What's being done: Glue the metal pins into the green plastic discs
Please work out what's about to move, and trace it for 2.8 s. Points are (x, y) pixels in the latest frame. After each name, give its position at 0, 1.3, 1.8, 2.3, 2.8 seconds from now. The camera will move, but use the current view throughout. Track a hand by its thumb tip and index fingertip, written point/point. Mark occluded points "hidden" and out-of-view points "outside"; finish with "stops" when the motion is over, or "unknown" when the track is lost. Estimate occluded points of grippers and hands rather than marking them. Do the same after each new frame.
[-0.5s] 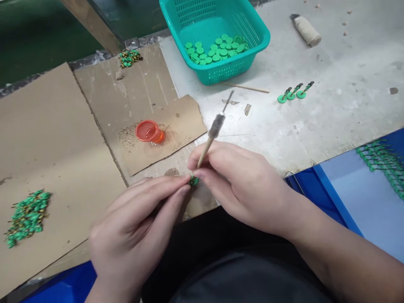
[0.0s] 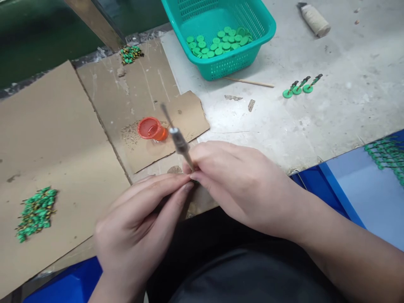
wooden-handled glue brush: (181, 145) (183, 202) (253, 130) (253, 136) (254, 134)
green disc with pin figure attached: hidden hidden (193, 180) (188, 189) (185, 193)
left hand: (183, 189)/(192, 180) (182, 188)/(191, 185) (182, 182)/(188, 180) (180, 179)/(179, 186) (178, 184)/(177, 190)
right hand: (197, 173)/(184, 184) (195, 192)/(184, 210) (219, 159)/(219, 163) (218, 166)/(218, 168) (218, 166)/(217, 168)

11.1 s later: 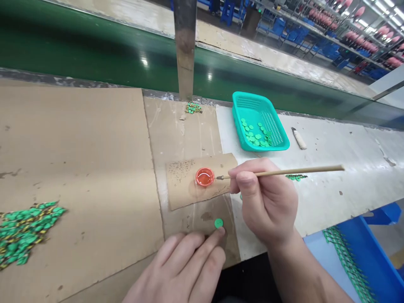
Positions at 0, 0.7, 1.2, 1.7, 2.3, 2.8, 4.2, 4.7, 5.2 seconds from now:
wooden-handled glue brush: (278, 173) (243, 181) (259, 201) (249, 257) (246, 253) (271, 230) (256, 257) (255, 251) (263, 240)
left hand: (208, 264)/(218, 256) (209, 262)/(217, 257) (211, 259)/(219, 253) (209, 274)/(222, 252) (212, 269)/(223, 253) (210, 265)/(220, 254) unknown
right hand: (234, 172)/(227, 181) (211, 178)/(208, 188) (221, 193)/(214, 199) (242, 266)/(232, 249) (242, 254)/(231, 243) (264, 237)/(242, 217) (247, 256)/(233, 245) (246, 249)/(233, 241) (241, 226)/(225, 217)

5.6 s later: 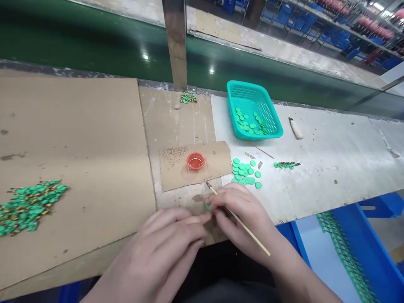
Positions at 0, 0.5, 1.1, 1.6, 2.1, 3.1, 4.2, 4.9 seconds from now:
wooden-handled glue brush: (237, 219) (256, 226) (257, 195) (259, 193) (260, 190) (240, 195) (250, 183) (219, 199)
small green and gold pin figure: hidden (208, 215) (212, 210) (214, 210) (214, 209) hidden (213, 210) (214, 211)
left hand: (189, 238)/(208, 240) (206, 216)/(207, 216) (205, 210)/(207, 217) (208, 207)/(207, 218) (209, 209)/(209, 220) (209, 213)/(211, 222) (203, 217)/(214, 213) (201, 218)/(218, 215)
right hand: (220, 208)/(211, 217) (254, 215)/(238, 196) (250, 203)/(252, 206) (249, 203)/(249, 210) (250, 203)/(249, 208) (235, 214)/(228, 218) (236, 204)/(236, 215) (227, 210)/(223, 220)

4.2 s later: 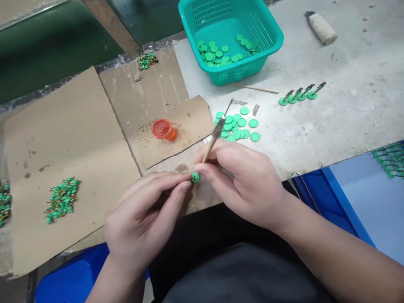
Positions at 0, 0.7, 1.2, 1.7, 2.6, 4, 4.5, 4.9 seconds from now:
wooden-handled glue brush: (215, 136) (177, 165) (214, 142) (188, 159) (225, 151) (247, 148) (245, 155) (238, 162)
green plastic disc: (196, 178) (196, 179) (196, 179) (196, 179) (195, 179) (196, 178) (182, 231) (163, 289)
small green and gold pin figure: (193, 178) (193, 179) (194, 179) (193, 179) (193, 179) (191, 180) (156, 233) hidden
left hand: (185, 187)/(190, 181) (182, 188)/(192, 183) (186, 186)/(191, 180) (180, 187)/(188, 183) (184, 184)/(191, 182) (183, 183)/(189, 182) (123, 222)/(146, 232) unknown
right hand: (197, 167)/(199, 179) (191, 176)/(188, 188) (190, 169)/(200, 180) (190, 173)/(194, 186) (196, 173)/(210, 186) (204, 169)/(213, 183) (219, 170)/(231, 181) (212, 176)/(230, 185)

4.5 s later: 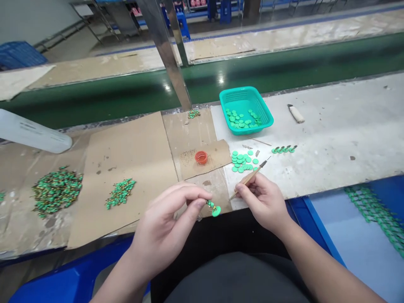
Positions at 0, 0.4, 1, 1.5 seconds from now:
wooden-handled glue brush: (251, 178) (246, 181) (300, 203) (308, 196)
green plastic disc: (217, 211) (218, 225) (267, 154) hidden
small green and gold pin figure: (211, 205) (212, 214) (266, 150) hidden
left hand: (196, 198)/(208, 202) (196, 202)/(210, 211) (267, 152)/(260, 149) (269, 148)/(264, 142)
right hand: (236, 184)/(241, 193) (233, 186)/(240, 195) (291, 206)/(289, 216) (301, 198)/(301, 209)

